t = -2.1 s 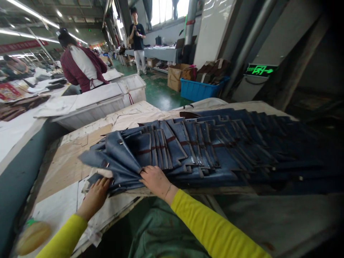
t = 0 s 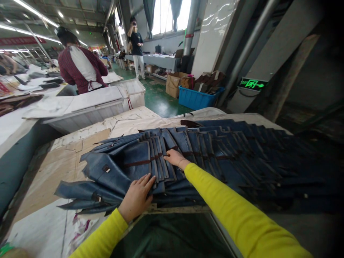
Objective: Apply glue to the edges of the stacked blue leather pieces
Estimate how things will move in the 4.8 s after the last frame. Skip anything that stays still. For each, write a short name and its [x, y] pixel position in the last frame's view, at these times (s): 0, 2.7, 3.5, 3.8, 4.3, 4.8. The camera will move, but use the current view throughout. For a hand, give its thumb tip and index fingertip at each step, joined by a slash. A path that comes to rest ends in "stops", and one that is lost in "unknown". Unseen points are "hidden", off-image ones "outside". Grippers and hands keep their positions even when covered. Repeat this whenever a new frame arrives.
glue bottle with green nozzle: [10, 254] [40, 257] [83, 225] [87, 222] [96, 225] [103, 231]
stack of blue leather pieces: [187, 163] [167, 167] stops
white cloth with purple marks: [81, 229] [81, 229] [81, 229] [79, 242] [82, 242] [84, 248]
left hand: [149, 194]/[156, 176] outside/[31, 251] outside outside outside [71, 254]/[72, 249]
right hand: [164, 157]/[167, 158] [170, 214]/[167, 205] [70, 247]/[88, 211] [81, 227]/[87, 215] [93, 226]/[99, 217] [99, 234]/[106, 222]

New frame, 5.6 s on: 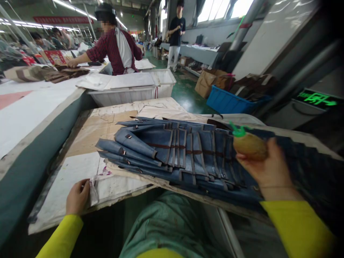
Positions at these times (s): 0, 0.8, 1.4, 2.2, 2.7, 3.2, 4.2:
glue bottle with green nozzle: [249, 145] [189, 127] [185, 127] [184, 135] [185, 139] [185, 142] [185, 156]
left hand: [90, 182]/[89, 181] [89, 182]/[88, 181] [89, 182]/[88, 181] [89, 182]/[87, 181] [139, 160]/[140, 149] [157, 161]/[158, 155] [157, 163]/[159, 162]
right hand: [268, 138]/[247, 137] [185, 130]/[191, 121] [181, 130]/[187, 121] [183, 136]/[185, 129] [183, 138]/[185, 132] [184, 143]/[184, 135] [184, 157]/[182, 147]

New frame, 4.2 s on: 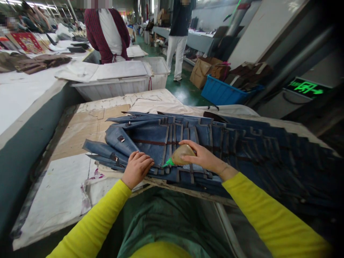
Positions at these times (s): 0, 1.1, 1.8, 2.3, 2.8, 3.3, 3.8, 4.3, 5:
glue bottle with green nozzle: [182, 155] [180, 142] [180, 137] [179, 127] [180, 127] [187, 121] [186, 129] [187, 130] [187, 139]
right hand: [182, 157]/[179, 144] [178, 147]/[178, 135] [177, 141]/[178, 130] [176, 131]/[178, 122] [177, 130]/[180, 121] [184, 123]/[188, 114] [184, 130]/[186, 122] [185, 130]/[186, 123] [186, 137]/[185, 131]

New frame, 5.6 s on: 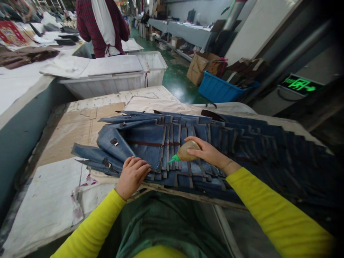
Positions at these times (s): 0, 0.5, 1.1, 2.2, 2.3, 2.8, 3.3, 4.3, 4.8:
glue bottle with green nozzle: [188, 151] [190, 156] [187, 150] [184, 137] [183, 135] [182, 125] [183, 129] [188, 131] [189, 135]
right hand: [188, 151]/[185, 141] [190, 158]/[187, 146] [186, 153]/[186, 140] [182, 141]/[183, 129] [181, 139]/[183, 128] [179, 129]/[182, 119] [180, 130]/[183, 121] [186, 130]/[187, 122] [187, 132]/[187, 126]

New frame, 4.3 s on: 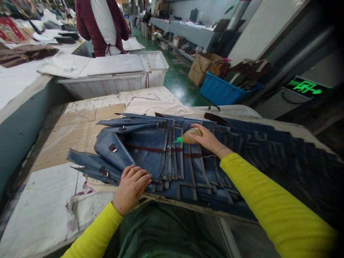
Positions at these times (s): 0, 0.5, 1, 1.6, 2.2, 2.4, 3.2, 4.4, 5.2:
glue bottle with green nozzle: [191, 136] [193, 141] [194, 148] [199, 160] [201, 165] [200, 169] [194, 153] [189, 129] [203, 128]
left hand: [150, 181]/[153, 177] [149, 181]/[153, 177] [149, 181]/[153, 178] [149, 182]/[153, 177] [149, 182]/[153, 177] [149, 182]/[153, 177] [148, 182]/[152, 178] [149, 181]/[153, 177] [179, 249]/[181, 244]
right hand: [189, 135]/[190, 126] [191, 139]/[190, 131] [194, 147]/[192, 137] [199, 160]/[195, 148] [202, 168]/[198, 153] [200, 171]/[196, 155] [193, 157]/[193, 145] [186, 132]/[189, 122] [200, 129]/[206, 119]

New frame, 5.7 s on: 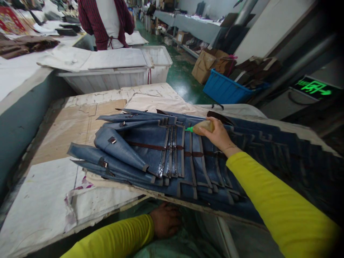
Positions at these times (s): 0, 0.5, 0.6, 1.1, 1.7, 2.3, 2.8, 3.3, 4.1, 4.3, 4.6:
glue bottle with green nozzle: [203, 128] [202, 133] [202, 130] [202, 136] [203, 142] [204, 150] [207, 158] [209, 165] [203, 154] [203, 152] [202, 149]
right hand: [200, 129]/[205, 119] [199, 134]/[202, 124] [199, 132]/[203, 121] [200, 136]/[202, 126] [201, 141]/[202, 131] [202, 150]/[201, 140] [206, 158]/[203, 147] [209, 165]/[205, 152] [201, 157]/[201, 144] [201, 157]/[201, 143] [201, 153]/[202, 140]

